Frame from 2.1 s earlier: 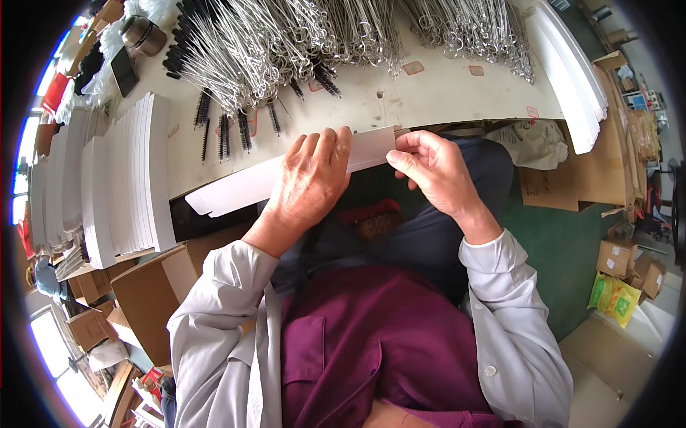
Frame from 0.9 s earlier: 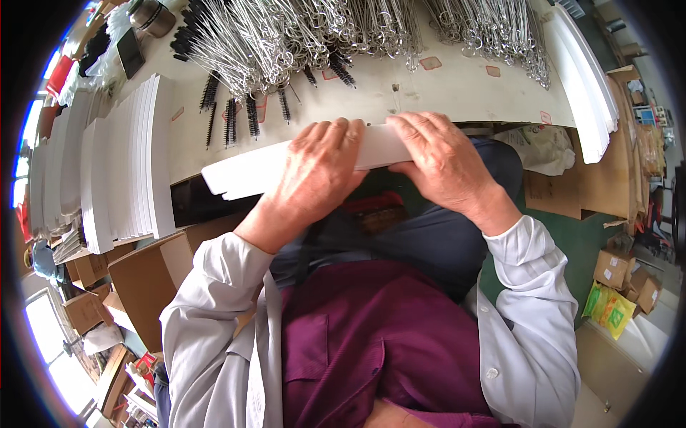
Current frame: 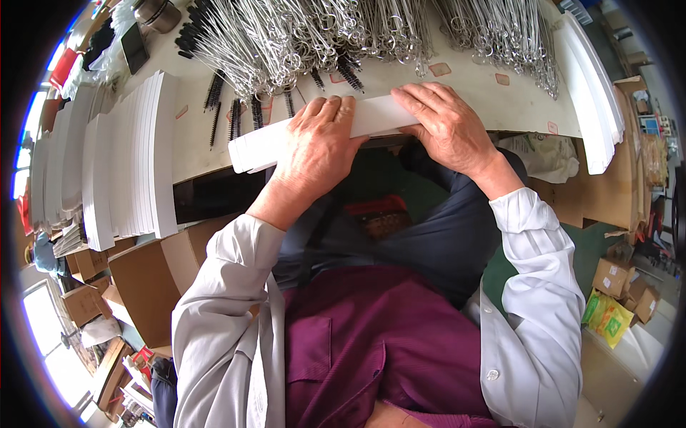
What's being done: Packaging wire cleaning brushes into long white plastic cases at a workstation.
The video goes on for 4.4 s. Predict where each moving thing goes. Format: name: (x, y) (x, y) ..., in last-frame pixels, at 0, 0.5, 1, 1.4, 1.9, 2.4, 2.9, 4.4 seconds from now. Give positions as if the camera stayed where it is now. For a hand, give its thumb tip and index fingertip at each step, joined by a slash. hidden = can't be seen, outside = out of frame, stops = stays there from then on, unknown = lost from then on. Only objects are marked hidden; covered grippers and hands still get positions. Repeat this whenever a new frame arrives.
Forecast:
long white box: (334, 124) (348, 129) (374, 117) (392, 119) (395, 118) (388, 133) (339, 196) (341, 220)
left hand: (360, 137)/(350, 98) (344, 149)/(348, 108) (360, 142)/(366, 102) (349, 151)/(358, 109) (330, 155)/(339, 115) (297, 167)/(308, 133) (351, 216)/(343, 165) (357, 226)/(344, 195)
right hand: (409, 126)/(397, 93) (390, 141)/(380, 102) (445, 123)/(439, 85) (410, 147)/(413, 98) (445, 133)/(453, 89) (463, 136)/(463, 104) (370, 188)/(353, 166) (351, 221)/(354, 198)

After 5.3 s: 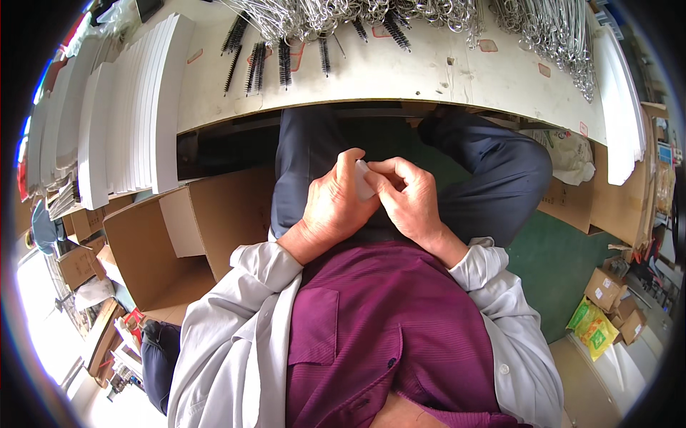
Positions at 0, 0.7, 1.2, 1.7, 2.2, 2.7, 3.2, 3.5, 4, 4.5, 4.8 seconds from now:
long white box: (361, 185) (366, 191) (365, 189) (362, 187) (365, 189) (361, 188) (356, 189) (349, 180) (193, 123) (198, 91) (198, 91)
left hand: (378, 187)/(361, 153) (373, 201)/(365, 170) (373, 200)/(362, 164) (372, 197)/(360, 163) (370, 198)/(362, 165) (371, 196)/(358, 163) (367, 197)/(354, 163) (360, 203)/(340, 160) (214, 71)/(186, 76) (257, 35)/(257, 33) (278, 34)/(273, 29)
right hand: (370, 173)/(368, 169) (380, 167)/(381, 175) (380, 170)/(381, 177) (383, 173)/(375, 161) (382, 171)/(383, 178) (375, 180)/(373, 167) (363, 193)/(364, 161) (383, 159)/(380, 135) (422, 70)/(422, 63) (422, 71)/(425, 68) (424, 72)/(425, 69)

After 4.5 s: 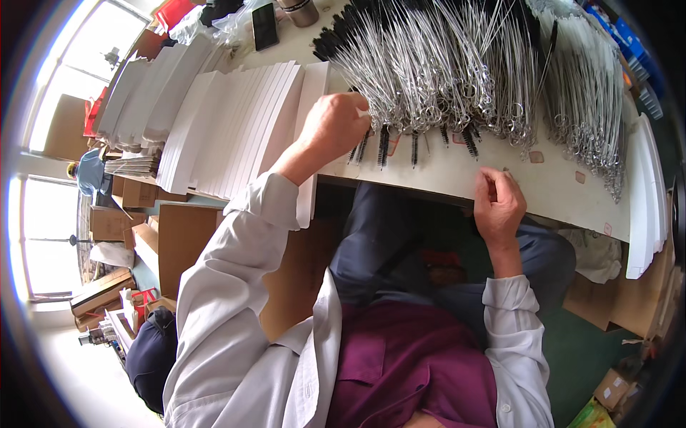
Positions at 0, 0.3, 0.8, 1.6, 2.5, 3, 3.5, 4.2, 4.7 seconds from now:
bunch of black-bristled wire brushes: hidden (359, 77) (364, 63) (340, 23) (356, 40) (540, 125) (544, 174) (579, 186) (577, 178)
left hand: (363, 114)/(362, 111) (379, 118)/(375, 111) (383, 98)/(382, 100) outside (269, 87)/(258, 86) (462, 231)/(468, 230) (478, 244)/(477, 245) (503, 232)/(501, 234) (548, 116)/(542, 112)
right hand: (482, 175)/(484, 172) (483, 175)/(484, 174) (483, 176)/(483, 174) (355, 145)/(358, 113) (420, 7)/(323, 52) (548, 95)/(506, 79) (564, 157)/(538, 139) (587, 175)/(576, 162) (576, 176)/(565, 168)

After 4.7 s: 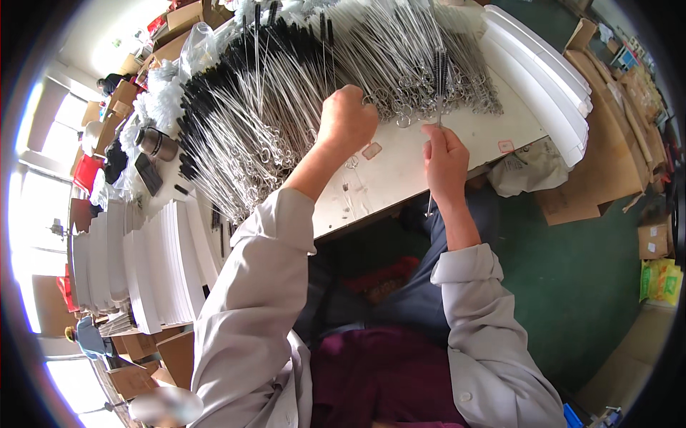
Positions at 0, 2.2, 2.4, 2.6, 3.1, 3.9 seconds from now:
bunch of black-bristled wire brushes: (438, 131) (397, 80) (336, 120) (328, 155) (342, 195) (345, 226)
bunch of white-bristled wire brushes: (359, 70) (297, 77) (325, 148) (329, 178) (331, 209) (334, 228)
left hand: (368, 104)/(365, 103) outside (217, 23)/(246, 46) (251, 78)/(262, 92) (256, 139)/(261, 148) (283, 220)/(282, 209)
right hand: (435, 130)/(421, 131) (390, 68)/(375, 75) (346, 105)/(333, 132) (341, 152)/(328, 179) (349, 205)/(340, 221) (351, 233)/(348, 243)

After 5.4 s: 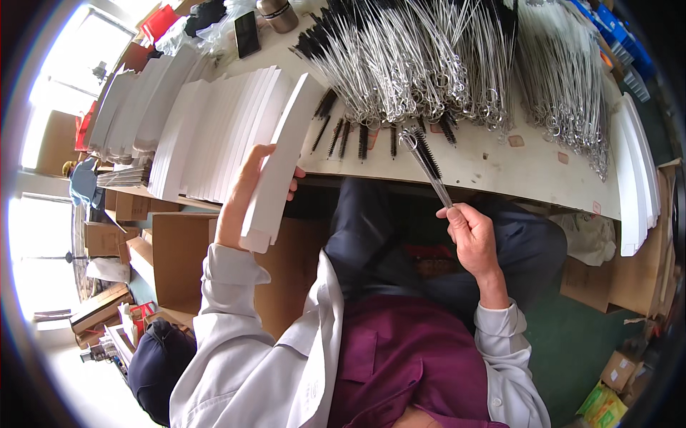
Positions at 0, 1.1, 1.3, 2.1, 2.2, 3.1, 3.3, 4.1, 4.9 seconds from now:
long white box: (279, 160) (284, 127) (290, 130) (332, 150) (341, 155) (357, 251) (358, 253) (369, 255) (368, 260)
bunch of black-bristled wire brushes: (447, 202) (425, 234) (427, 234) (418, 215) (428, 213) hidden hidden hidden hidden
bunch of white-bristled wire brushes: (444, 200) (422, 235) (423, 235) (422, 221) (431, 219) (446, 252) (436, 245) (433, 231) (428, 235)
left hand: (274, 147)/(288, 157) (293, 108)/(309, 99) (298, 114)/(316, 105) (340, 136)/(358, 138) (350, 142)/(371, 145) (395, 265)/(402, 235) (395, 262)/(397, 236) (408, 260)/(399, 238) (403, 262)/(398, 241)
right hand: (449, 209)/(440, 218) (431, 242)/(433, 243) (432, 242)/(433, 242) (423, 229)/(428, 225) (414, 222)/(424, 209) (415, 270)/(428, 244) (428, 256)/(448, 229) (466, 233)/(459, 221) (447, 235)/(445, 237)

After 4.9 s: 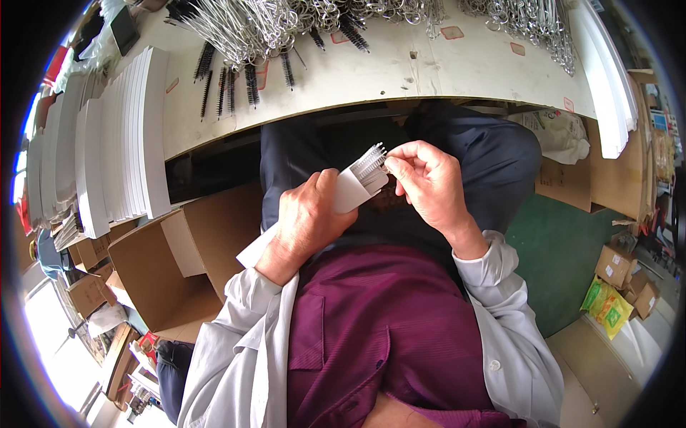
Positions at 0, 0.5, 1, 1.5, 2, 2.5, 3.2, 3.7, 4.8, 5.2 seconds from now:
long white box: (305, 214) (308, 215) (317, 211) (341, 193) (353, 196) (352, 198) (350, 195) (355, 194) (348, 190) (342, 185)
left hand: (349, 203)/(336, 180) (352, 204)/(340, 183) (357, 205)/(338, 179) (363, 206)/(343, 160) (367, 208)/(358, 163) (366, 207)/(360, 167) (364, 200)/(349, 167) (364, 201)/(352, 171) (361, 199)/(343, 162) (356, 191)/(337, 159)
right hand: (390, 160)/(388, 163) (387, 161)/(385, 146) (364, 191)/(366, 154) (376, 191)/(363, 176) (378, 181)/(374, 158) (373, 184)/(369, 178) (359, 177)/(361, 178) (368, 169)/(371, 180) (357, 192)/(353, 166) (350, 188)/(346, 159)

